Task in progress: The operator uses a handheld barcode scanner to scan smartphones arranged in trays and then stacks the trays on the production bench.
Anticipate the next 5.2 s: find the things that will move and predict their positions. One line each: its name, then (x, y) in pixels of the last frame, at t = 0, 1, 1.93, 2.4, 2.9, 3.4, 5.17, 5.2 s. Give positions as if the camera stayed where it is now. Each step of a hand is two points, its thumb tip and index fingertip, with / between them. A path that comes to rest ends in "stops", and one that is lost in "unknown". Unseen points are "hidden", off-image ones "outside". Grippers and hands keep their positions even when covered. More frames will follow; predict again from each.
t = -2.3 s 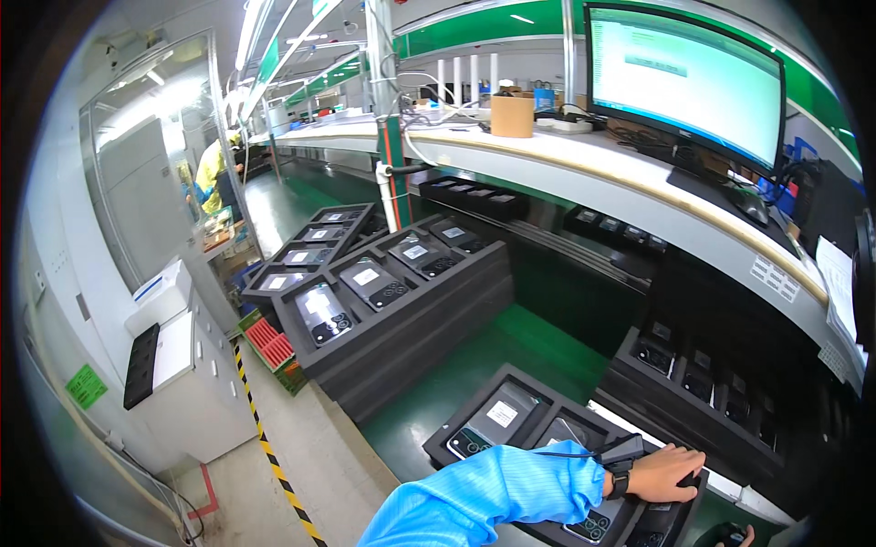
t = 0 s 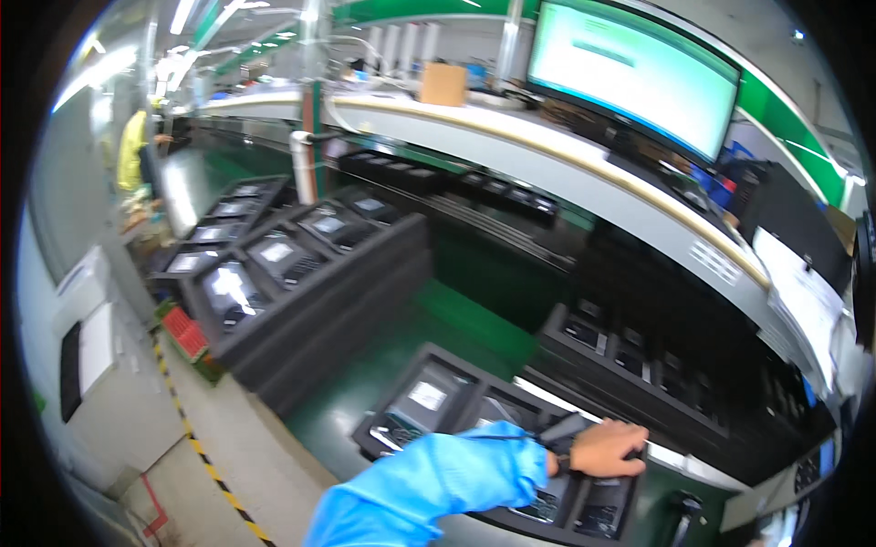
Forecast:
black handheld barcode scanner: (683, 511) (680, 510) (591, 515) (671, 531) (669, 512) hidden hidden hidden
bagged smartphone with sticker: (539, 495) (539, 495) (545, 471) (539, 471) hidden hidden hidden hidden
left hand: (639, 466)/(632, 448) (613, 472)/(631, 448) (572, 439)/(576, 431) (572, 443)/(572, 439) (571, 434)/(571, 425) (625, 491)/(621, 475) outside/(604, 541) outside/(603, 540)
right hand: (755, 544)/(754, 546) (669, 526)/(704, 505) (578, 530)/(613, 497) (662, 541)/(693, 521) (657, 519)/(682, 501) (657, 504)/(669, 498) outside outside

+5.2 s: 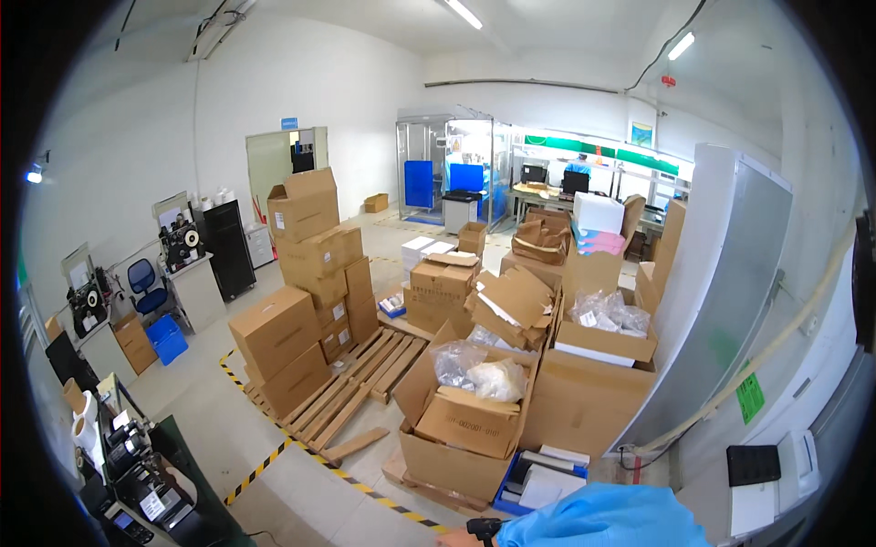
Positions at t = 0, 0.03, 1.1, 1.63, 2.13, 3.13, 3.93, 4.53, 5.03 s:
right hand: outside/(437, 541) (449, 544)/(441, 537) outside outside/(497, 546) outside outside outside outside outside

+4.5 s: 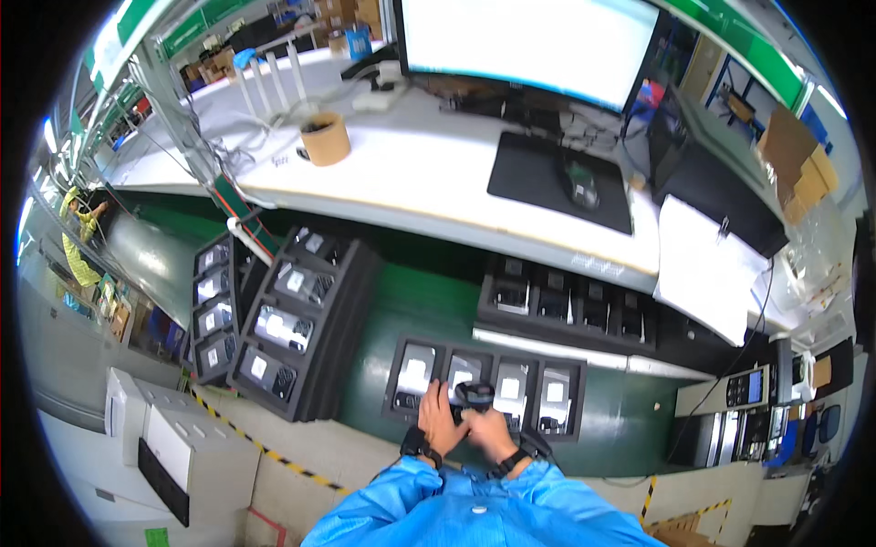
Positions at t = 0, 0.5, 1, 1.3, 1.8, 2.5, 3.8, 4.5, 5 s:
black handheld barcode scanner: (474, 398) (611, 424) hidden hidden hidden (612, 424) (612, 424) (612, 424) (610, 417)
left hand: (465, 420)/(445, 385) (475, 414)/(453, 377) (474, 407)/(458, 380) (473, 410)/(461, 378) (473, 407)/(461, 376) (436, 408)/(426, 388) (464, 404)/(448, 384) (447, 408)/(438, 389) (465, 413)/(446, 390)
right hand: (465, 413)/(465, 422) (598, 425)/(610, 426) (599, 418)/(610, 417) (598, 425)/(607, 427) (593, 424)/(603, 419) (697, 447)/(695, 431) (721, 402)/(716, 406) (478, 415)/(474, 419) (594, 425)/(617, 417)

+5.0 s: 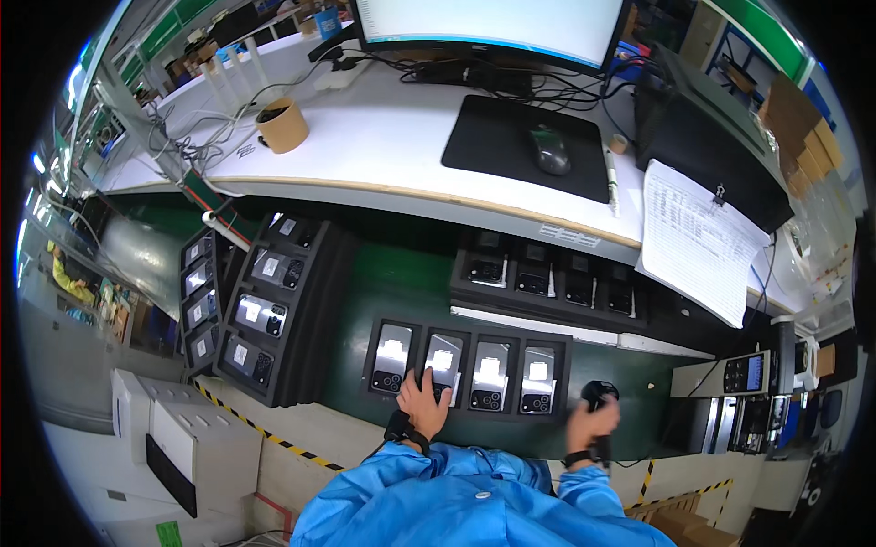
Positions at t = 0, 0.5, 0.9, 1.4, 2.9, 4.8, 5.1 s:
black handheld barcode scanner: (598, 398) (518, 381) (401, 373) (575, 365) hidden (613, 400) (613, 400)
white printed label: hidden hidden hidden hidden hidden (722, 406) (656, 396)
left hand: (447, 392)/(427, 369) (407, 387)/(374, 365) (414, 393)/(385, 366) (410, 385)/(383, 366) (411, 382)/(384, 354) stops
right hand: (584, 404)/(608, 397) (514, 395)/(516, 392) (402, 385)/(403, 393) (556, 374)/(567, 370) (602, 390)/(607, 387) (704, 400)/(717, 398) (640, 404)/(639, 404)

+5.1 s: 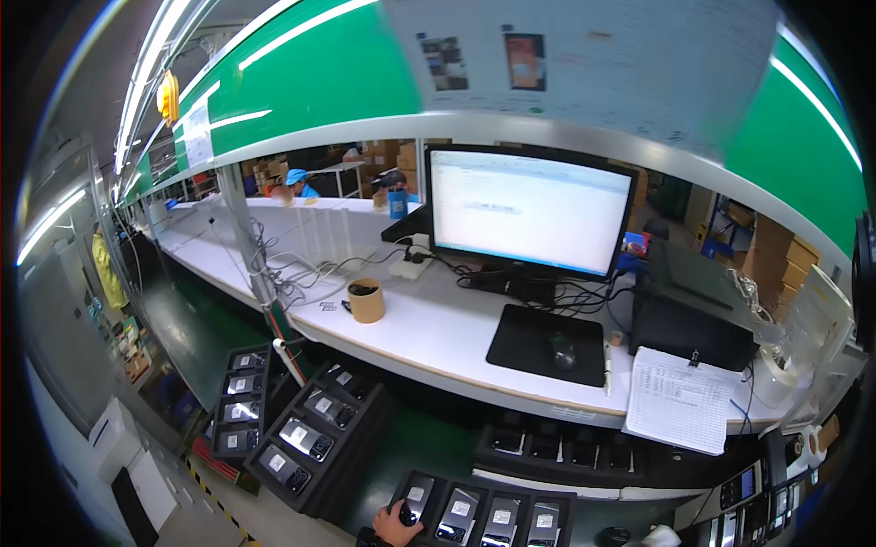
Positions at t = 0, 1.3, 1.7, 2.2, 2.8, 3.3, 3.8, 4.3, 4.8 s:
black handheld barcode scanner: (613, 537) (613, 537) (613, 537) (613, 537) (569, 537) (575, 545) outside stops
black foam tray of phones: (482, 517) (479, 514) (542, 473) (581, 451) stops
bagged smartphone with sticker: (501, 522) (497, 521) (562, 477) (601, 453) stops
bagged smartphone with sticker: (457, 517) (454, 512) (513, 471) (559, 442) stops
left hand: (422, 526)/(401, 501) (387, 502)/(380, 499) (412, 459)/(415, 461) (479, 438)/(466, 427) outside unknown
right hand: (645, 546)/(645, 546) outside (605, 508)/(614, 501) (610, 499)/(635, 490) outside/(572, 535) outside/(583, 541) outside stops

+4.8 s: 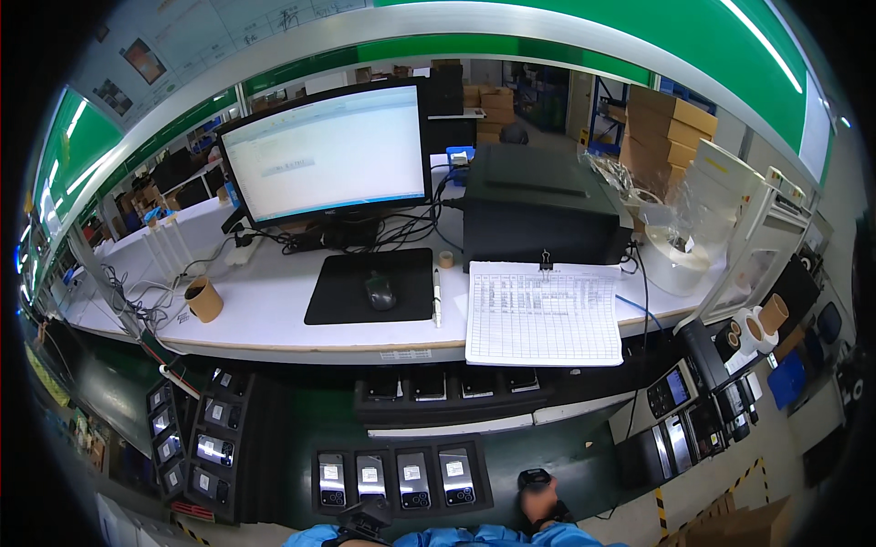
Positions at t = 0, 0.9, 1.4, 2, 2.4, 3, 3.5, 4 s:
white printed label: hidden hidden hidden (676, 436) (658, 457) (508, 484) (473, 492) (471, 494)
right hand: (528, 490)/(549, 477) (528, 490)/(547, 477) (565, 471)/(576, 457) (667, 429)/(657, 426) (644, 451)/(639, 452) (503, 496)/(500, 501) (476, 509)/(477, 513) (476, 510)/(487, 515)

